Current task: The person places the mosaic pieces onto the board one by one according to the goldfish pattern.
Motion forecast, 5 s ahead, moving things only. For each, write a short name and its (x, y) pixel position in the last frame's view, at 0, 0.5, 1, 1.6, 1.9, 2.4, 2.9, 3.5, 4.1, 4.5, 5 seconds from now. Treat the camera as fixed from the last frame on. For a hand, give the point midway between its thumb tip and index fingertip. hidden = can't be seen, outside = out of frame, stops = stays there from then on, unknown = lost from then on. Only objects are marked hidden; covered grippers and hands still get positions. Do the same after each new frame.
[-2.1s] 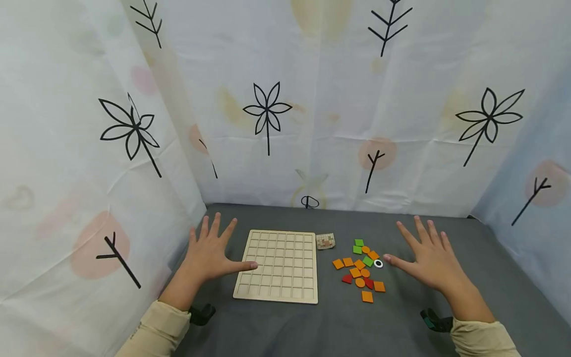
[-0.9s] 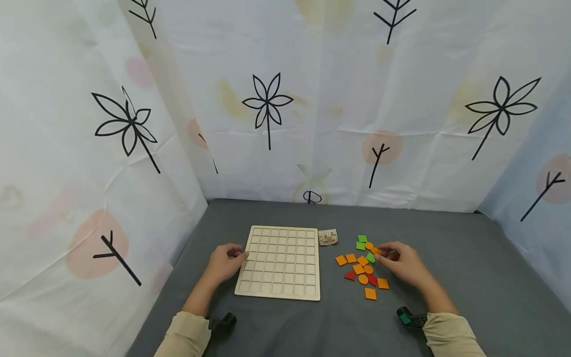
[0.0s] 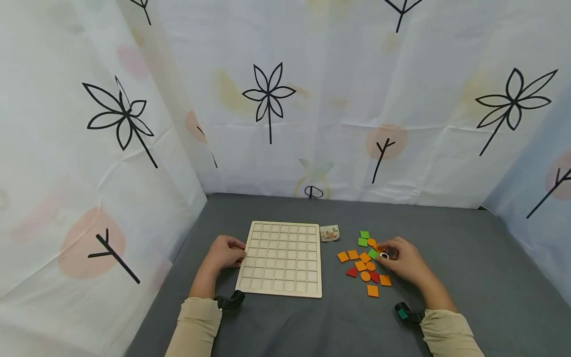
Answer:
green square tile: (374, 255) (373, 254) (373, 253) (374, 254) (375, 253) (338, 246) (312, 246) stops
right hand: (376, 256) (373, 257) (373, 258) (374, 259) (375, 259) (338, 250) (312, 249) (313, 249) (339, 241) (363, 243) (362, 246)

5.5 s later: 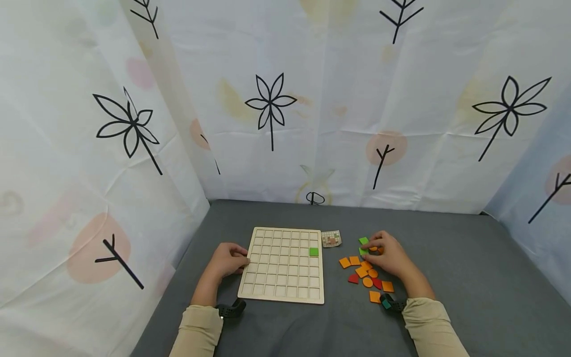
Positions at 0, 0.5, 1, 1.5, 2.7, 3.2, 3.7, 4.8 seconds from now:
green square tile: (363, 251) (364, 253) (365, 252) (349, 247) (304, 256) (303, 255) (303, 254) (304, 251)
right hand: (362, 254) (363, 256) (363, 256) (347, 251) (301, 257) (300, 259) (300, 256) (362, 245)

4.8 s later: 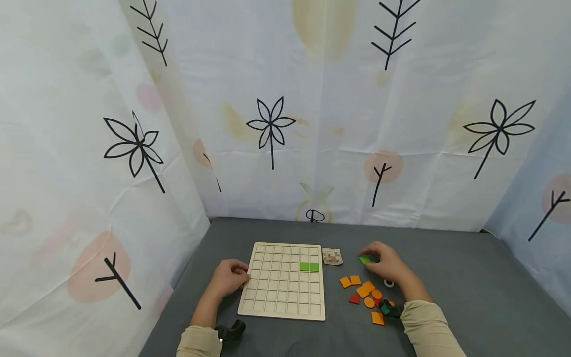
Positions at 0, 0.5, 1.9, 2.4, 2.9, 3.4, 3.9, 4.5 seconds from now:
green square tile: (365, 259) (361, 260) (304, 258) stops
right hand: (362, 261) (362, 263) (303, 262) (303, 260) (333, 258) (378, 271) stops

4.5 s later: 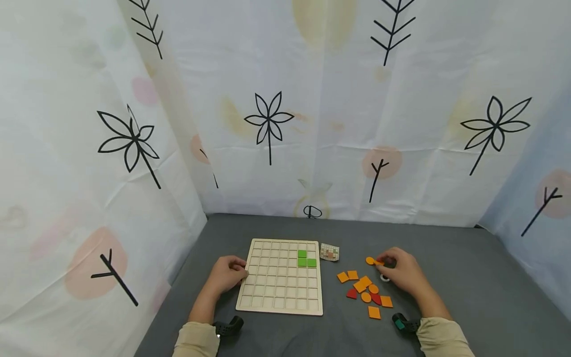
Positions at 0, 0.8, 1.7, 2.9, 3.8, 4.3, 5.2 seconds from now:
orange square tile: (379, 264) (298, 267) (292, 271) stops
orange square tile: (343, 277) (343, 277) (343, 277) (343, 277) (330, 274) (297, 279) (291, 280)
right hand: (377, 266) (295, 271) (288, 274) (345, 279) (328, 279) (294, 285) (288, 286)

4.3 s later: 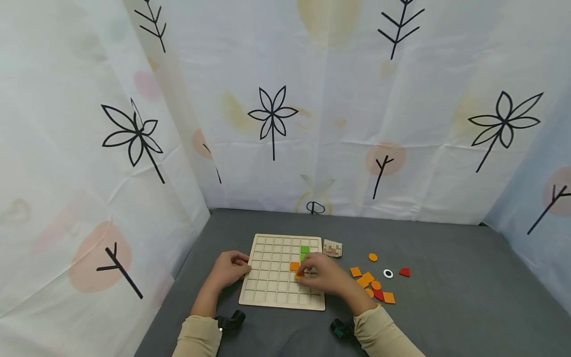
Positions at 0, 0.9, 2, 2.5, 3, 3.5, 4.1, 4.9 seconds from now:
orange square tile: (355, 272) (355, 272) (355, 272) (355, 272) (355, 271) (352, 271) (322, 273) (293, 285)
right hand: (297, 281) (291, 282) (349, 273) (352, 275) (350, 275) (349, 274) (318, 276) (288, 290)

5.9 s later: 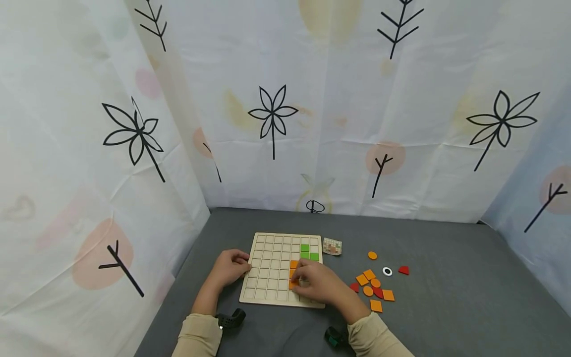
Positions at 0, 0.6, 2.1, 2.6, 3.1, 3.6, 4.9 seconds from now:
red trapezoid tile: (355, 287) (355, 287) (355, 287) (353, 287) (340, 284) (307, 281) (306, 283)
right hand: (291, 290) (301, 283) (356, 288) (354, 293) (339, 289) (308, 287) (302, 288)

